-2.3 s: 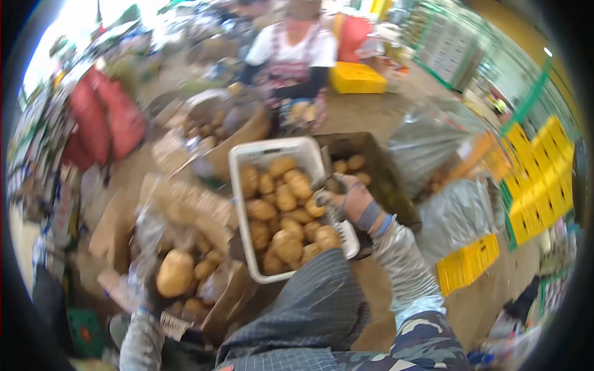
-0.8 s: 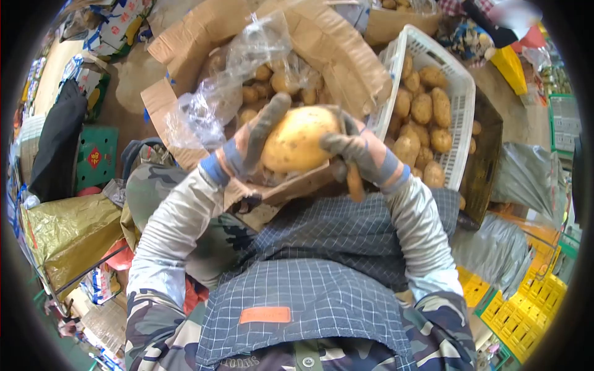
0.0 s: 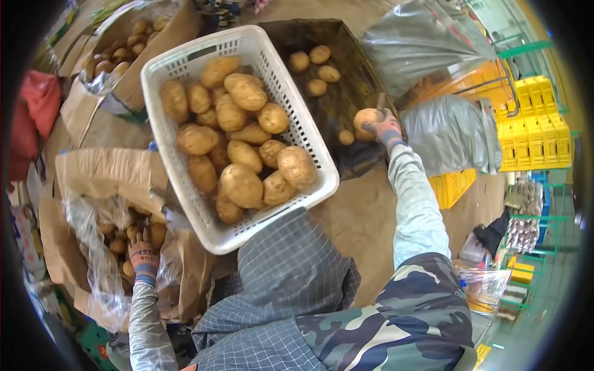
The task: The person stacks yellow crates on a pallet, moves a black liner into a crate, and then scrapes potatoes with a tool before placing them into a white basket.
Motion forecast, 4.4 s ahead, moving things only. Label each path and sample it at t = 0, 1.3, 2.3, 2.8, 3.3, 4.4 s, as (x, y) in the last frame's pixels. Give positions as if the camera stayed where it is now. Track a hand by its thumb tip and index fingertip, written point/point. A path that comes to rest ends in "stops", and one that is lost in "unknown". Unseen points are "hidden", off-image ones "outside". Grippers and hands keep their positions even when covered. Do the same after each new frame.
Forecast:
wooden-handled knife: (381, 109) (137, 303) (324, 123) (364, 146) (135, 292) (140, 288)
pale oval potato: hidden (103, 308) (293, 50) hidden hidden hidden
speckled oblong potato: hidden hidden (122, 290) (136, 275) (115, 334) (108, 310)
left hand: (155, 250)/(143, 228) (96, 319)/(103, 296) (90, 292)/(86, 284) (138, 275)/(117, 263) (137, 328)/(103, 327) (129, 308)/(100, 308)
right hand: (365, 121)/(382, 110) (145, 303)/(122, 286) (308, 70)/(295, 74) (355, 115)/(354, 122) (154, 301)/(138, 280) (150, 292)/(129, 266)

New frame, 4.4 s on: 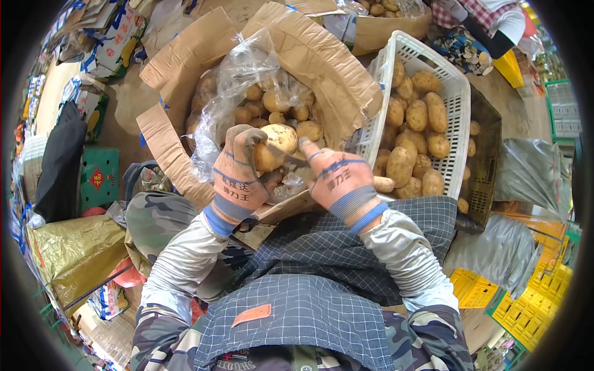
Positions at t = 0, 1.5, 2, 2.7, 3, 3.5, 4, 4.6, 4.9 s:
wooden-handled knife: (304, 162) (309, 150) (305, 164) (461, 206) (486, 215) (478, 195) (305, 149) (312, 121) (336, 139)
speckled oblong potato: (275, 147) (273, 145) (277, 147) (430, 107) (489, 189) hidden hidden hidden hidden
smooth oval potato: (266, 140) (266, 140) (266, 140) (266, 140) (266, 140) (280, 143) (263, 150) (252, 148) (271, 150)
left hand: (283, 167)/(264, 136) (250, 141)/(276, 142) (254, 146)/(270, 148) (225, 124)/(243, 134) (262, 144)/(251, 129) (283, 145)/(278, 126) (260, 175)/(273, 124) (227, 130)/(266, 137) (244, 122)/(280, 135)
right hand: (315, 174)/(316, 138) (320, 157)/(319, 152) (321, 161)/(320, 156) (457, 142)/(448, 125) (496, 186)/(494, 191) (472, 184)/(477, 185) (314, 172)/(311, 144) (307, 143)/(310, 115) (307, 141)/(298, 125)

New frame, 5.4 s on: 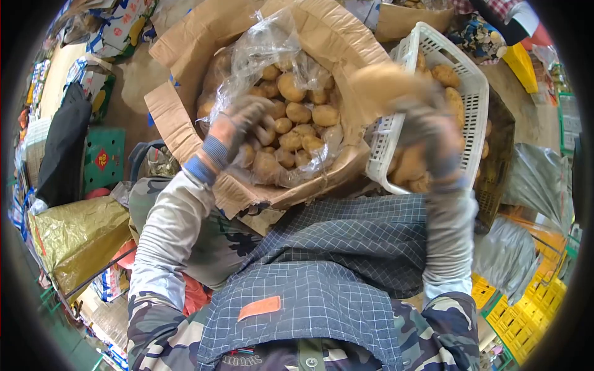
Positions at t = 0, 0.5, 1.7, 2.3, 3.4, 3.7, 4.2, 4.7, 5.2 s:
wooden-handled knife: (458, 180) (479, 195) (302, 144) (364, 151) (383, 167) (376, 166) (505, 171) (488, 190) (479, 199)
large speckled potato: (266, 167) (273, 165) (253, 125) (321, 114) (364, 119) (356, 119) (527, 134) hidden hidden
left hand: (258, 110)/(267, 109) (276, 167)/(267, 156) (232, 114)/(267, 97) (203, 77)/(213, 64) (292, 145)/(294, 120) (326, 155)/(327, 103) (227, 83)/(232, 78) (260, 130)/(252, 105) (258, 132)/(260, 123)
right hand: (422, 113)/(415, 94) (473, 195)/(479, 195) (316, 154)/(317, 130) (358, 137)/(333, 98) (390, 125)/(366, 120) (372, 131)/(361, 117) (532, 158)/(523, 148) (472, 189)/(464, 187) (472, 193)/(466, 190)

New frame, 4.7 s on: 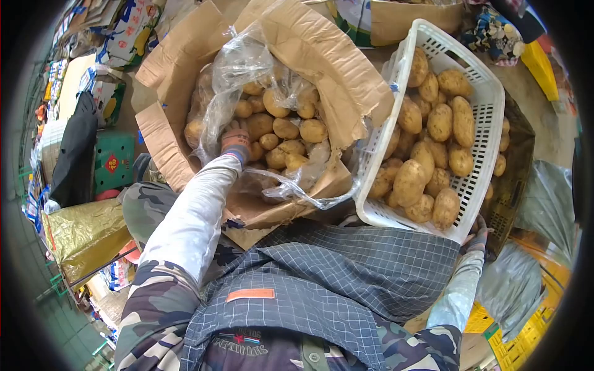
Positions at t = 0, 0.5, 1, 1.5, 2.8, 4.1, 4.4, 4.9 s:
wooden-handled knife: (492, 224) (485, 227) (482, 222) (430, 172) (455, 159) (429, 142) (463, 188) (469, 160)
long potato: (256, 126) (253, 133) (312, 170) (417, 160) (381, 170) stops
plump potato: (278, 102) (278, 102) (278, 102) (278, 102) (265, 116) (379, 109) (431, 161) (414, 148)
left hand: (246, 146)/(240, 121) (243, 149)/(247, 139) (311, 199)/(324, 143) (424, 186)/(418, 145) (252, 121)/(270, 108) (200, 127)/(227, 144) (261, 156)/(257, 145) (309, 142)/(307, 118)
right hand: (479, 214)/(471, 211) (478, 220)/(472, 215) (472, 212)/(479, 212) (414, 192)/(424, 177) (428, 161)/(432, 141) (387, 131)/(400, 103) (443, 156)/(446, 152) (449, 151)/(454, 142)

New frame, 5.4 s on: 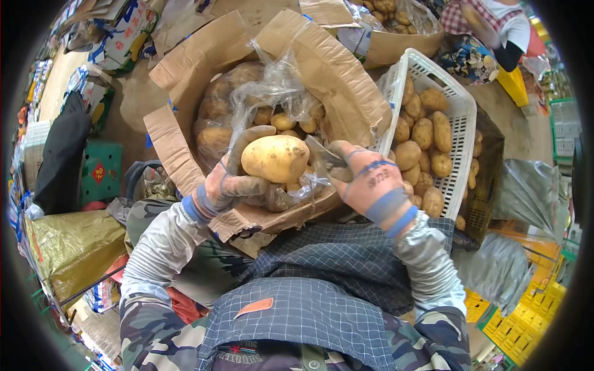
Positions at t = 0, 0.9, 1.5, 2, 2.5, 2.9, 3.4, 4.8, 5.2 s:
wooden-handled knife: (332, 159) (317, 142) (343, 186) (460, 154) (364, 145) (313, 147) (350, 192) (512, 220) (354, 154)
yellow oval potato: (275, 159) (271, 144) (304, 157) (429, 171) stops
large dirt-patched potato: hidden hidden hidden hidden (271, 158) (256, 168) (350, 136) hidden hidden
left hand: (267, 190)/(277, 133) (237, 124)/(279, 140) (260, 134)/(284, 177) (284, 174)/(275, 152) (257, 150)/(279, 160) (228, 152)/(280, 169) (276, 188)/(274, 187) (280, 157)/(296, 139) (282, 175)/(298, 132)
right hand: (334, 177)/(338, 150) (318, 158)/(324, 134) (319, 166)/(315, 127) (444, 149)/(455, 149) (359, 159)/(367, 138) (308, 164)/(314, 135) (377, 142)/(359, 151) (530, 192)/(524, 181) (341, 160)/(351, 139)

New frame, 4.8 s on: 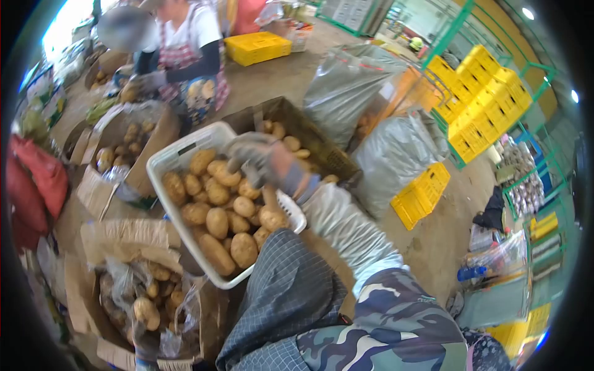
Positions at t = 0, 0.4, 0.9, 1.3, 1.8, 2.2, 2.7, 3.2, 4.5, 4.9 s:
wooden-handled knife: (265, 181) (152, 289) (147, 287) (148, 298) (145, 295) (154, 295) (153, 298) (158, 312) (235, 192) (167, 230)
rounded yellow potato: (147, 313) (125, 319) (124, 320) (127, 320) (131, 321) (132, 319) (132, 318) (132, 318) (218, 190) (168, 222)
left hand: (140, 323)/(142, 304) (134, 334)/(126, 306) (113, 324)/(138, 311) (118, 323)/(141, 311) (116, 320)/(142, 312) (119, 320)/(141, 310) (119, 319)/(140, 308) (119, 320)/(136, 308) (160, 294)/(146, 285) (122, 318)/(141, 310)
right hand: (242, 149)/(234, 151) (150, 299)/(145, 282) (156, 297)/(146, 284) (161, 306)/(146, 290) (152, 308)/(137, 286) (164, 301)/(151, 290) (161, 302)/(154, 297) (164, 303)/(155, 298) (217, 192)/(231, 193) (165, 240)/(166, 227)

